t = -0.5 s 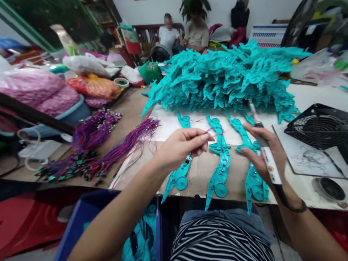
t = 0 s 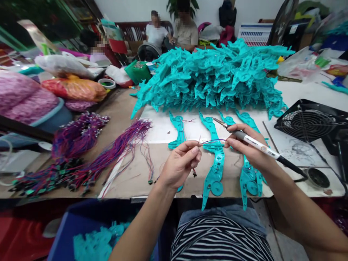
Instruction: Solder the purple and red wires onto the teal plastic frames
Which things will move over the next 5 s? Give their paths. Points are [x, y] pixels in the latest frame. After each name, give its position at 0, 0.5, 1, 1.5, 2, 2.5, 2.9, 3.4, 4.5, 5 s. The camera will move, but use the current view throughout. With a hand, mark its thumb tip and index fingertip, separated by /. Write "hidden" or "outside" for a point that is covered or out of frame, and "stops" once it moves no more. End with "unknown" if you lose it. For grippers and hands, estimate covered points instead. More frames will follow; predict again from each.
white soldering iron: [256, 144] [235, 149] [256, 170] [262, 197] [260, 198] [258, 179] [237, 164] [234, 177] [260, 208] [263, 204]
purple and red wire lead: [211, 141] [211, 143] [213, 142] [211, 139] [211, 138] [210, 137] [211, 137] [205, 137] [200, 137] [200, 136]
left hand: [204, 149]/[202, 145] [212, 155]/[209, 158] [215, 160]/[215, 162] [218, 162]/[218, 163] [218, 162]/[217, 163] [217, 162]/[216, 163] [217, 163]/[217, 162] [216, 167]/[217, 168] [213, 170]/[214, 171] [213, 170]/[214, 171]
right hand: [227, 138]/[227, 130] [213, 144]/[212, 136] [238, 156]/[232, 151] [239, 178]/[232, 173] [237, 179]/[232, 174] [238, 164]/[235, 156] [224, 154]/[221, 145] [221, 165]/[216, 157] [235, 187]/[229, 185] [240, 182]/[233, 179]

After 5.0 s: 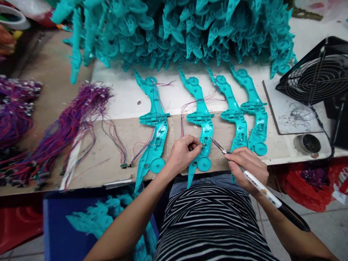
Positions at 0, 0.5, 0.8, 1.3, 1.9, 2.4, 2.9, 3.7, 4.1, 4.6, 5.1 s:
white soldering iron: [257, 184] [266, 177] [260, 154] [250, 144] [240, 147] [227, 146] [226, 147] stops
teal plastic frame: [201, 118] [201, 118] [201, 118] [202, 118] [146, 121] [141, 120] stops
teal plastic frame: [234, 116] [234, 116] [234, 116] [236, 115] [221, 117] [208, 117] stops
purple and red wire lead: [186, 106] [186, 106] [167, 110] stops
purple and red wire lead: hidden hidden hidden hidden hidden hidden [53, 141] [49, 152] [19, 175] outside hidden
left hand: [200, 146]/[200, 148] [200, 146]/[200, 148] [193, 137]/[192, 132] [206, 138]/[199, 121] [159, 152]/[153, 128] [98, 140]/[94, 140] [51, 134]/[53, 145] [51, 156]/[52, 156] [37, 186]/[39, 182] outside unknown
right hand: [231, 160]/[222, 157] [240, 155]/[235, 147] [244, 140]/[246, 129] [241, 134]/[241, 125] [228, 135]/[231, 123] [213, 138]/[218, 124] [214, 139]/[217, 125] [212, 141]/[213, 125] [211, 141]/[214, 124] [213, 140]/[216, 126] [212, 140]/[214, 128]

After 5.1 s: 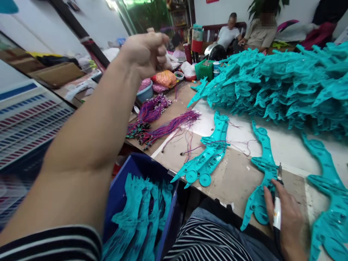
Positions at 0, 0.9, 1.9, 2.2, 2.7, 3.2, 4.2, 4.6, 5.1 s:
white soldering iron: [278, 209] outside [298, 207] [296, 209] outside outside [275, 198] [293, 213] [300, 221]
purple and red wire lead: [171, 54] [273, 160] [259, 157] [261, 158] [258, 159] [259, 157] [262, 155] [258, 159] [258, 157]
left hand: [172, 35]/[170, 34] [264, 164]/[263, 159] [264, 189]/[262, 189] [263, 185]/[260, 188] [260, 188]/[256, 190] [258, 188]/[256, 190] [252, 187]/[255, 190] [261, 188]/[260, 187] [263, 184]/[257, 185]
right hand: [264, 190]/[270, 180] [310, 174]/[313, 159] [271, 184]/[277, 176] [277, 188]/[277, 179] [293, 224]/[285, 217] [285, 225]/[278, 216] [257, 178]/[259, 167] [273, 187]/[274, 177] [279, 194]/[281, 181]

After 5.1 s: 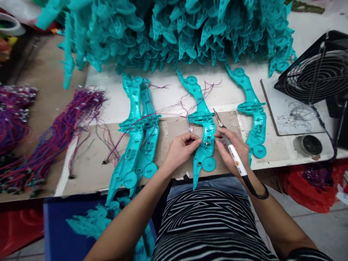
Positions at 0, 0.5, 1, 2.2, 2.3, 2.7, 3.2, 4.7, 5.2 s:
white soldering iron: [234, 155] [225, 157] [255, 188] [248, 193] [249, 193] [254, 196] [264, 194] [232, 163] [232, 164]
purple and red wire lead: [190, 115] [190, 116] [189, 115] [190, 115] [191, 115] [191, 115] [191, 115] [196, 109] [198, 109]
small round flux tin: [310, 145] [310, 145] [310, 145] [310, 145] [310, 145] [310, 145] [310, 145] [218, 144] [218, 144]
left hand: [204, 140]/[201, 143] [204, 143]/[202, 145] [203, 143]/[202, 145] [204, 144]/[204, 147] [204, 144]/[204, 147] [204, 144]/[204, 146] [204, 145]/[203, 147] [209, 142]/[209, 145] [210, 139]/[211, 143]
right hand: [217, 141]/[215, 129] [209, 142]/[205, 133] [227, 162]/[222, 155] [225, 171]/[217, 168] [225, 171]/[217, 168] [229, 170]/[222, 167] [239, 166]/[233, 163] [219, 153]/[224, 132] [219, 154]/[222, 133]

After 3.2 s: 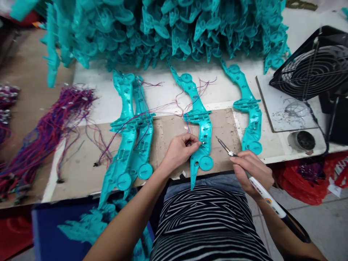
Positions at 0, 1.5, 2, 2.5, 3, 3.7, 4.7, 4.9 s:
white soldering iron: [261, 190] [229, 161] [228, 161] [242, 163] [324, 160] [259, 191] [257, 190] [282, 188]
purple and red wire lead: [186, 112] [191, 106] [193, 106] [192, 107] [190, 107] [189, 109] [188, 110] [191, 109]
small round flux tin: [303, 141] [214, 142] [214, 142] [226, 141] [311, 145] [309, 140] stops
left hand: [200, 143]/[199, 145] [205, 140]/[205, 143] [207, 137]/[207, 141] [207, 138]/[205, 143] [202, 138]/[197, 141] [202, 142]/[199, 145] stops
right hand: [235, 164]/[230, 161] [215, 151]/[220, 129] [215, 152]/[218, 130] [225, 151]/[237, 130] [298, 142]/[325, 138] [229, 164]/[223, 162] [229, 164]/[223, 163] [253, 158]/[249, 154]

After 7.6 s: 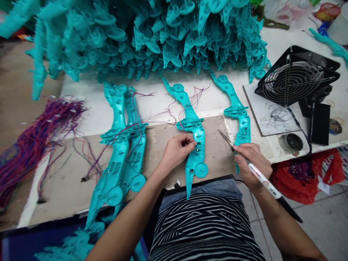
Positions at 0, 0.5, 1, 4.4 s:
white soldering iron: [260, 177] [257, 143] [249, 146] [232, 147]
teal plastic frame: [191, 125] [191, 125] [188, 127] [106, 139]
teal plastic frame: [237, 112] [238, 112] [235, 113] [219, 117]
left hand: [196, 143]/[194, 145] [197, 146]/[193, 138] [195, 167]/[186, 137] outside
right hand: [236, 155]/[232, 147] [242, 132]/[248, 120] [236, 135]/[241, 122] [215, 141]/[222, 125]

